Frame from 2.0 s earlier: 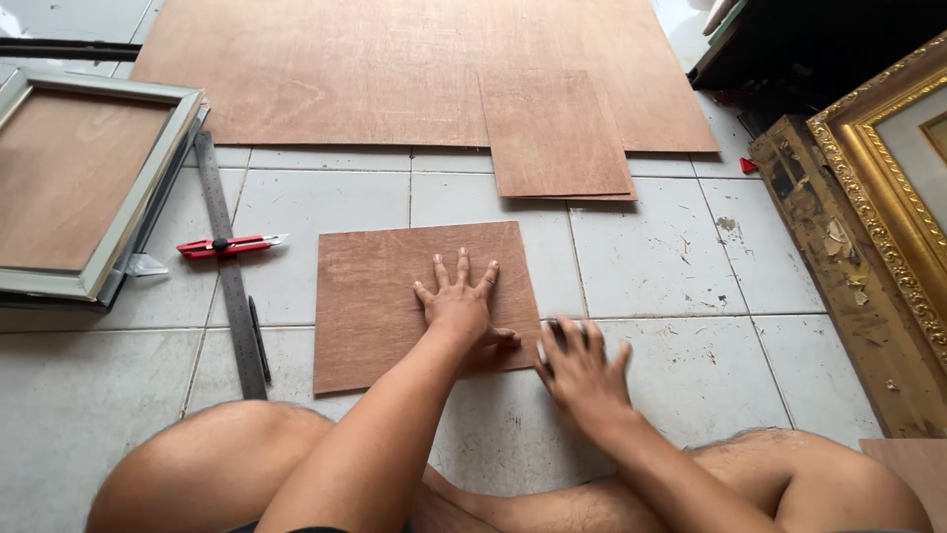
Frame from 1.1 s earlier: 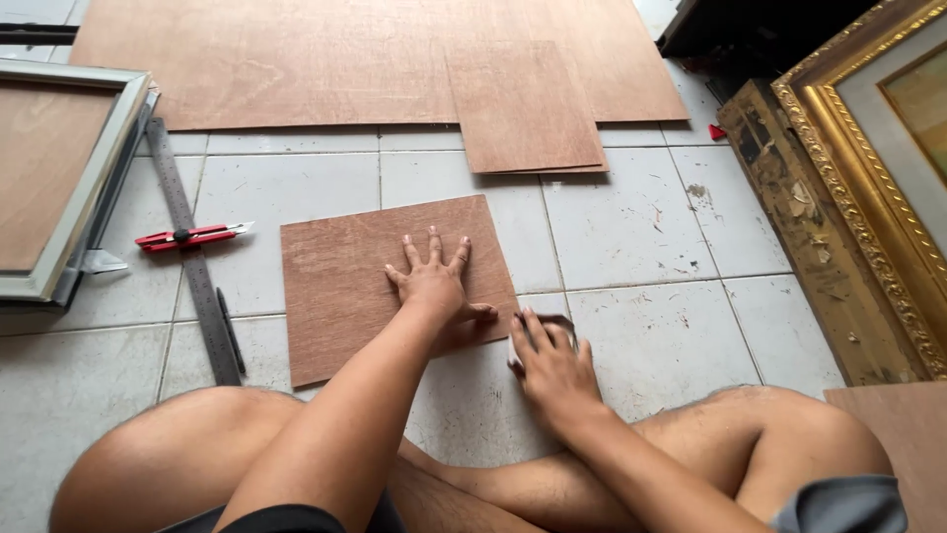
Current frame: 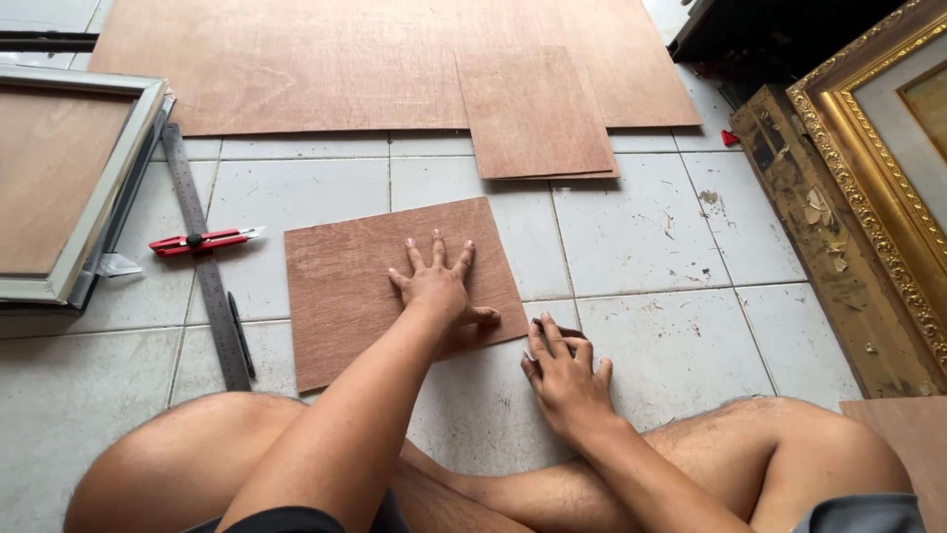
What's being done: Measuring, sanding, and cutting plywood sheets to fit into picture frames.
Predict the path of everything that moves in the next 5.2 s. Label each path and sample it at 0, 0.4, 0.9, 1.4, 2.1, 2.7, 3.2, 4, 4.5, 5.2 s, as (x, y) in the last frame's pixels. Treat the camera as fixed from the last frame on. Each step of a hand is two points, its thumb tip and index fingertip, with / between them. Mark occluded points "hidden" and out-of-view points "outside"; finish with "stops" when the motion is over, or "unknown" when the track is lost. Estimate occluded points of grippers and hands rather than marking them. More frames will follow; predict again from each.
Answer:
small plywood panel: (401, 293) (404, 285) (404, 283) (404, 283) (404, 283) (404, 283) (370, 283) (358, 284) stops
folded sandpaper: (559, 341) (573, 304) (600, 304) stops
long steel ruler: (206, 264) (206, 264) (206, 264) (194, 268) (178, 215) (391, 167) (451, 194) (440, 198) stops
red utility knife: (204, 241) (204, 241) (204, 241) (172, 242) (274, 229) hidden hidden (501, 287) (491, 323) (503, 338)
left hand: (497, 317)/(468, 246) (497, 318)/(468, 243) (271, 326)/(218, 326) (245, 316)/(187, 311) (208, 242)/(188, 233) outside (426, 258)/(410, 214) (441, 260)/(431, 223) (454, 259)/(434, 209) (458, 255)/(440, 204)
right hand: (524, 352)/(532, 326) (553, 319)/(551, 307) (339, 333)/(350, 309) (214, 259)/(212, 231) (298, 215)/(273, 197) (393, 97)/(383, 143) (432, 118)/(432, 154) (486, 303)/(516, 243) (472, 346)/(484, 304) (478, 358)/(500, 337)

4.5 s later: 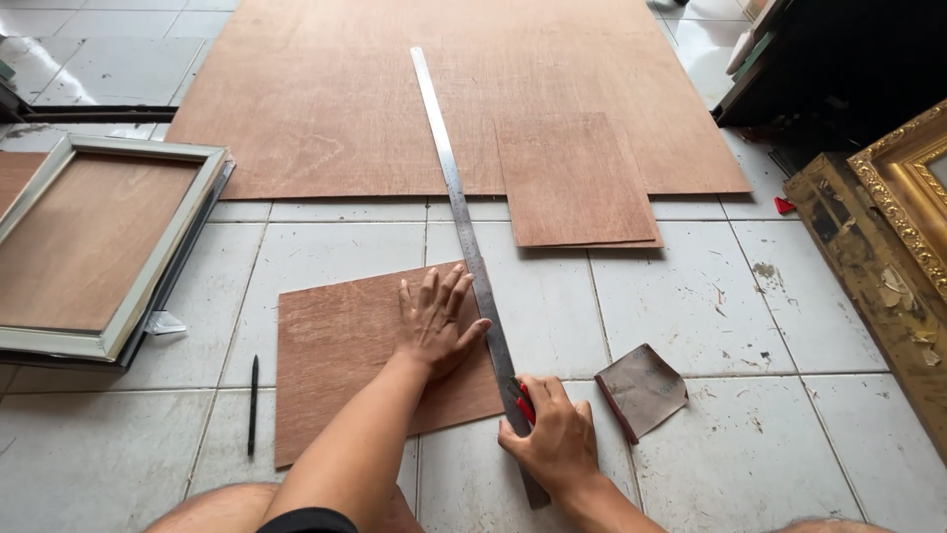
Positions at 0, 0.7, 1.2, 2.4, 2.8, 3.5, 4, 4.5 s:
red utility knife: (524, 404) (536, 421) (534, 431) (530, 445) (532, 437) (540, 437) (539, 432) (570, 389)
left hand: (487, 327)/(468, 276) (491, 324)/(474, 271) (490, 323)/(471, 269) (491, 326)/(472, 270) (493, 325)/(473, 270) (499, 340)/(475, 271) (502, 364)/(477, 274) (504, 361)/(475, 281)
right hand: (502, 425)/(517, 379) (508, 438)/(532, 416) (514, 452)/(533, 423) (519, 453)/(524, 405) (517, 449)/(525, 400) (520, 455)/(532, 408) (523, 450)/(540, 432) (556, 353)/(551, 353)

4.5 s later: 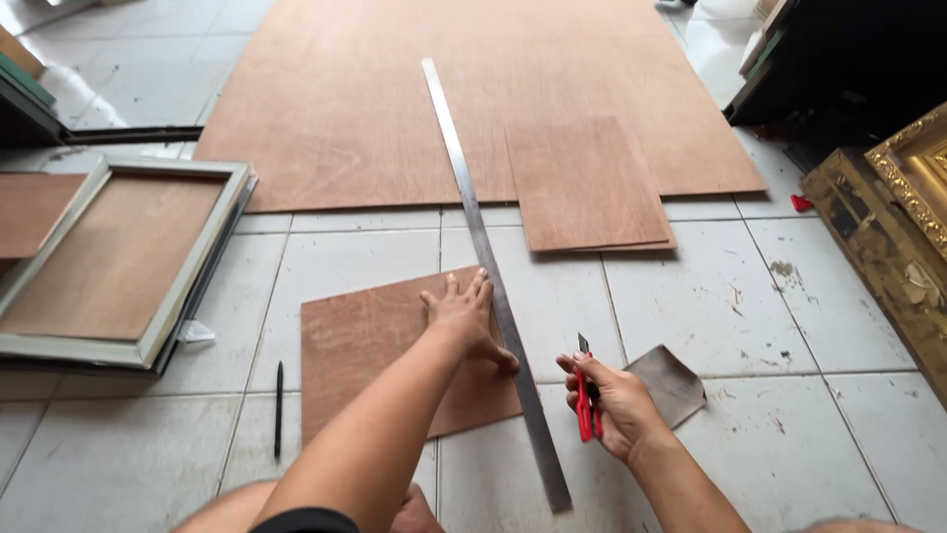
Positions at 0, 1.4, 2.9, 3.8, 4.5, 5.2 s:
red utility knife: (586, 392) (510, 280) (538, 371) (580, 352) (504, 272) (547, 421)
left hand: (520, 365)/(490, 287) (502, 355)/(495, 287) (512, 364)/(498, 291) (515, 377)/(491, 282) (501, 363)/(493, 294) (512, 378)/(497, 297)
right hand: (572, 357)/(567, 357) (506, 297)/(525, 303) (543, 394)/(557, 393) (573, 375)/(580, 394) (501, 287)/(517, 297) (550, 443)/(568, 449)

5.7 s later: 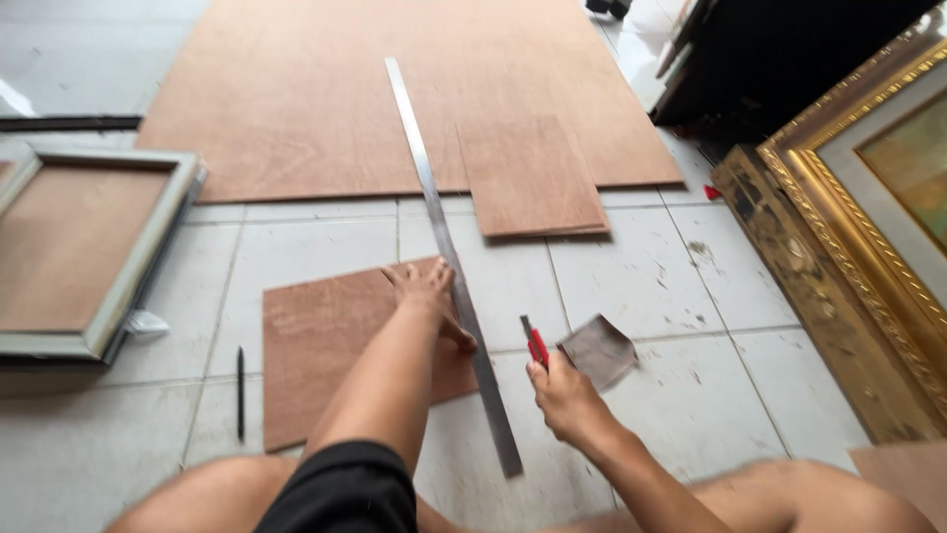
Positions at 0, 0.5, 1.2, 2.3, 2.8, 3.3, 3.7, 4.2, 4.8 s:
small plywood panel: (365, 348) (373, 352) (366, 342) (346, 347) (331, 369) stops
small plywood panel: (528, 173) (528, 173) (528, 173) (528, 173) (528, 173) (540, 172) (468, 117) (347, 309) (406, 228)
long steel ruler: (450, 264) (450, 262) (449, 259) (473, 235) stops
red utility knife: (536, 345) (463, 250) (526, 428) (429, 268) (560, 304) (580, 263) (546, 264) (480, 317) (546, 255)
left hand: (477, 351)/(453, 267) (469, 347)/(452, 278) (478, 350)/(453, 267) (410, 373)/(409, 289) (477, 262)/(467, 265) (501, 223)/(476, 232) (462, 234)/(449, 226) (448, 342)/(433, 347) (442, 337)/(438, 320)
right hand: (530, 364)/(540, 385) (462, 262)/(473, 272) (531, 437)/(543, 451) (431, 290)/(450, 289) (539, 296)/(545, 311) (570, 244)/(569, 253) (534, 244)/(533, 238) (460, 325)/(463, 307) (517, 260)/(526, 258)

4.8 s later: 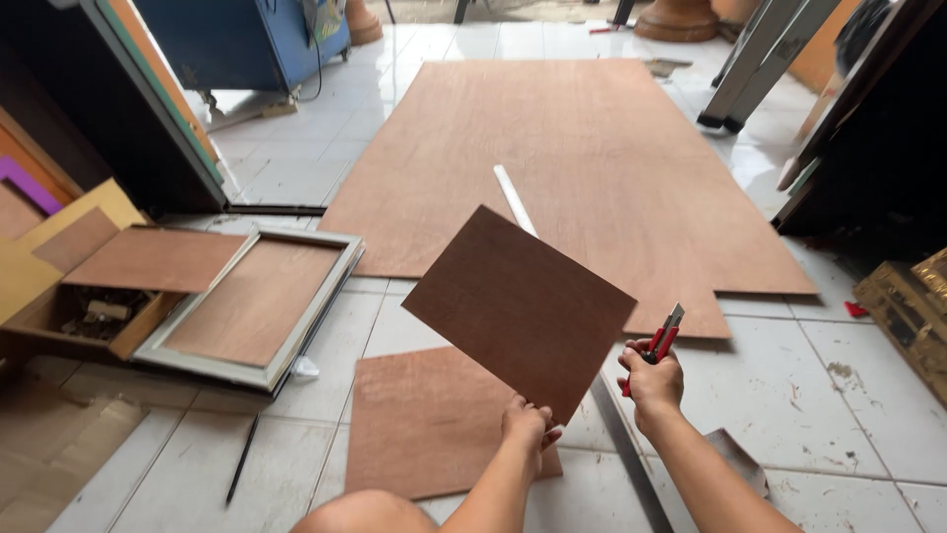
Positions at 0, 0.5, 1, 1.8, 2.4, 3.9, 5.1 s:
small plywood panel: (436, 423) (436, 423) (436, 423) (436, 423) (436, 423) (436, 423) (368, 417)
small plywood panel: (521, 308) (488, 379) (488, 387) (467, 394) (470, 394) (469, 397) (470, 384)
long steel ruler: (592, 378) (626, 361) (695, 345) (604, 314) (595, 289) (612, 297) (474, 376)
red utility knife: (657, 348) (627, 399) (648, 386) (584, 449) (589, 452) (586, 467) (549, 397)
left hand: (545, 417)/(541, 399) (570, 436)/(560, 432) (587, 416)/(576, 396) (556, 374)/(551, 345) (560, 374)/(550, 340) (561, 383)/(546, 341) (345, 365)/(338, 368)
right hand: (625, 349)/(635, 349) (617, 431)/(637, 427) (634, 418)/(651, 411) (577, 474)/(590, 429) (577, 472)/(590, 433) (584, 482)/(586, 456) (552, 415)/(561, 396)

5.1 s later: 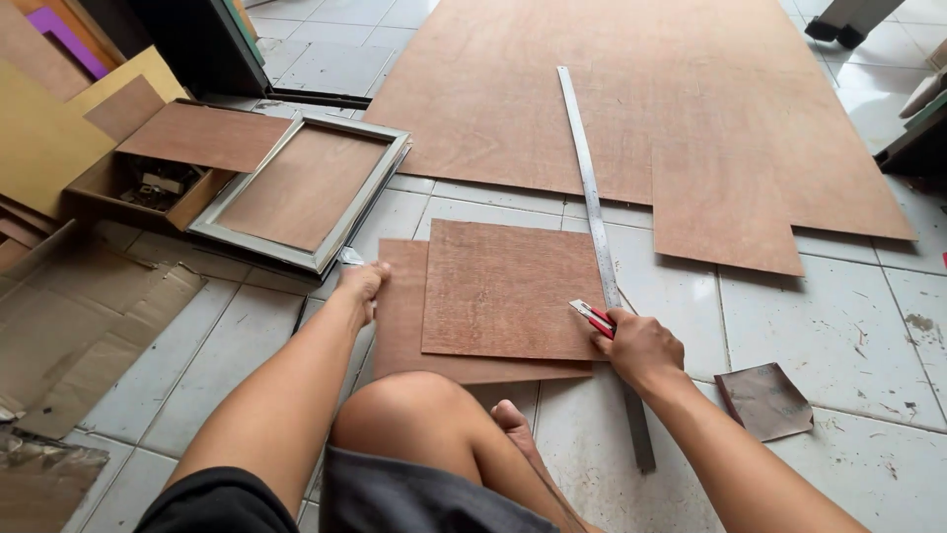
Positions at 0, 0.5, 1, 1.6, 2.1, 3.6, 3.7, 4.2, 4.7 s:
small plywood panel: (407, 318) (325, 289) (318, 293) stops
small plywood panel: (515, 290) (515, 290) (515, 290) (503, 309) (501, 312) (514, 310) stops
red utility knife: (595, 318) (591, 322) (625, 350) (623, 372) (620, 375) (683, 342) (664, 309) (609, 244) (612, 267)
left hand: (389, 266)/(381, 268) (236, 331)/(228, 330) (428, 233)/(425, 214) (594, 311)/(584, 282) (605, 308)/(596, 267) (622, 342)/(600, 268) (619, 342)/(601, 274) (601, 338)/(600, 276) (605, 339)/(604, 276)
right hand: (597, 336)/(607, 319) (598, 339)/(609, 323) (611, 365)/(625, 341) (614, 392)/(632, 357) (616, 396)/(628, 371) (666, 344)/(664, 348) (647, 313)/(654, 316) (611, 257)/(620, 265) (611, 284)/(627, 289)

